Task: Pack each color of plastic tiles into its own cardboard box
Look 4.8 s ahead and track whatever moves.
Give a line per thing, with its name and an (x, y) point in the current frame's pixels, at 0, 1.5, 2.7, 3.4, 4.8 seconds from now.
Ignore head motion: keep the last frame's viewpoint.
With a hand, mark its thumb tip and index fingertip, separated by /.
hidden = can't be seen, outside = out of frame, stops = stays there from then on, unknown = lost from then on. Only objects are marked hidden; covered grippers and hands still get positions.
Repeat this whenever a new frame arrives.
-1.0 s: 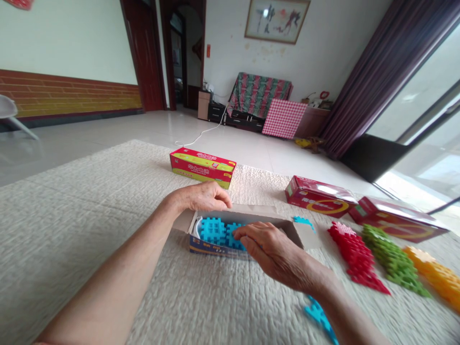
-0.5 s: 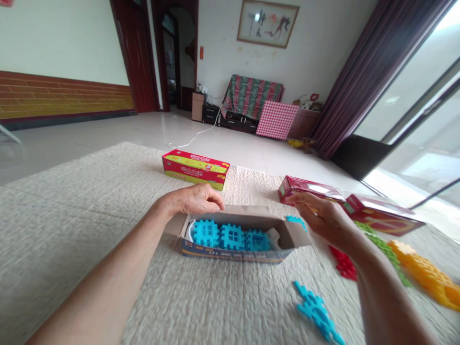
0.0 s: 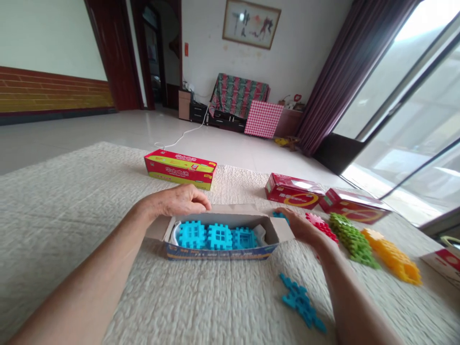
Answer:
blue plastic tile: (295, 300) (295, 300) (299, 266) (245, 238) hidden

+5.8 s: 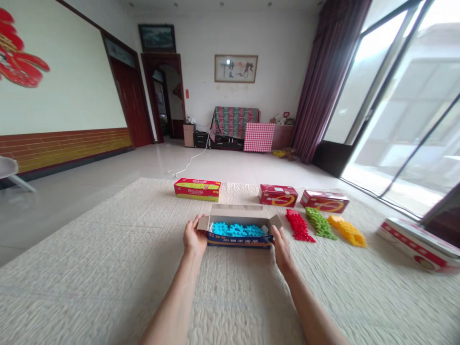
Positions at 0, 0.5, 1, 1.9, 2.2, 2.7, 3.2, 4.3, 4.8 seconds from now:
blue cardboard box: (239, 234) (243, 238) (243, 239) (244, 239) (244, 238) (245, 237) (246, 237) (243, 228) (242, 209)
left hand: (193, 219)/(200, 214) (208, 223)/(206, 216) (215, 223)/(213, 215) (217, 218)/(217, 214) (211, 215)/(215, 212) (215, 218)/(218, 214) (218, 222)/(219, 216) (216, 221)/(212, 212) (225, 213)/(220, 207)
right hand: (272, 227)/(267, 221) (285, 236)/(276, 228) (282, 234)/(276, 226) (276, 236)/(274, 230) (273, 236)/(274, 229) (272, 236)/(274, 229) (273, 237)/(271, 232) (267, 237)/(271, 228) (264, 219)/(267, 214)

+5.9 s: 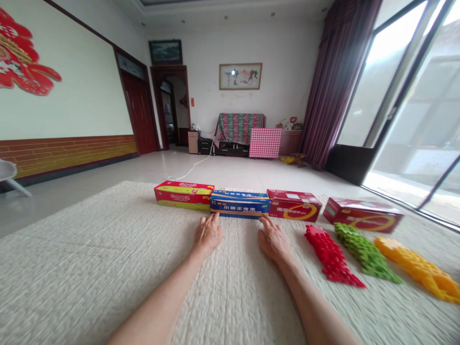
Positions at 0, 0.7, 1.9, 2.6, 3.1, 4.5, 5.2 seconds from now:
dark red cardboard box: (294, 205) (294, 205) (296, 205) (276, 250) (276, 252) (276, 255) (286, 269)
left hand: (218, 226)/(218, 213) (220, 226)/(224, 223) (285, 208)/(280, 198) (253, 256)/(249, 225) (247, 255)/(236, 228) (248, 262)/(238, 227) (255, 267)/(243, 235)
right hand: (264, 231)/(260, 220) (262, 237)/(257, 233) (318, 214)/(314, 202) (315, 258)/(314, 255) (319, 273)/(312, 262) (321, 279)/(315, 234) (336, 275)/(320, 236)

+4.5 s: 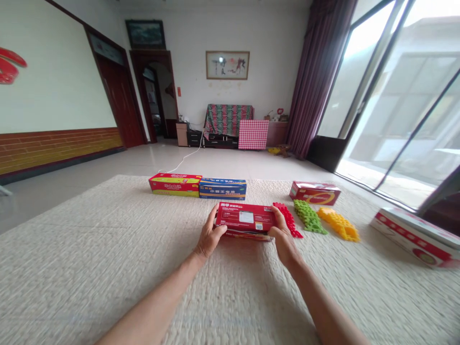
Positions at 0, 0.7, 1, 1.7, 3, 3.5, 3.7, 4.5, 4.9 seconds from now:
dark red cardboard box: (244, 220) (252, 229) (252, 233) (244, 237) (282, 262) (281, 259) (276, 254) (278, 257) (282, 251)
left hand: (224, 225)/(218, 204) (228, 227)/(223, 209) (226, 226)/(220, 210) (219, 231)/(213, 213) unknown
right hand: (270, 230)/(272, 205) (278, 226)/(275, 206) (278, 226)/(272, 209) (270, 225)/(266, 214) (308, 233)/(301, 233) (318, 232)/(302, 227) (322, 234)/(309, 226) (308, 245)/(301, 237) (318, 238)/(311, 229)

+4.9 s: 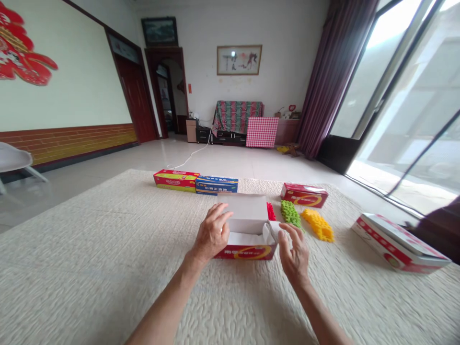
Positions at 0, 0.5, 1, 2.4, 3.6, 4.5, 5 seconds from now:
dark red cardboard box: (244, 240) (242, 241) (230, 230) (227, 222) stops
small bunch of red tiles: hidden hidden hidden (276, 231) (274, 246) stops
left hand: (224, 221)/(234, 212) (231, 228)/(240, 215) (222, 208)/(233, 208) (231, 207)/(237, 203) (221, 199)/(229, 198) (215, 198)/(225, 195) (209, 205)/(223, 198)
right hand: (280, 232)/(279, 225) (260, 227)/(259, 217) (252, 215)/(251, 208) (275, 229)/(273, 226) (272, 222)/(270, 216) (226, 206)/(223, 207) (226, 209)/(225, 215)

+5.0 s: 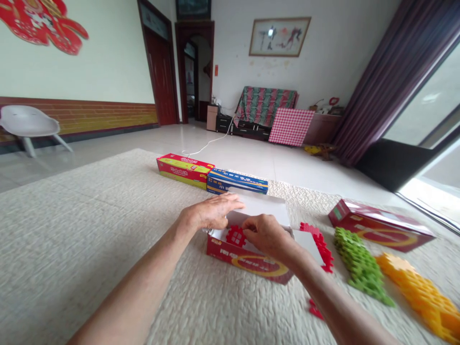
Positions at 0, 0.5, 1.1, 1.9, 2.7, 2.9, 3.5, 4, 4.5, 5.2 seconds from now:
red plastic tile: hidden hidden hidden hidden (310, 278) (310, 280) (284, 255) (264, 236) (262, 250) (262, 250)
left hand: (222, 219)/(245, 210) (223, 221)/(246, 211) (224, 221)/(246, 212) (233, 216)/(247, 211) stops
right hand: (250, 232)/(247, 241) (240, 250)/(245, 255) (252, 234)/(258, 246) (328, 254)/(325, 255) (325, 279)/(328, 282) (315, 292)/(319, 282) unknown

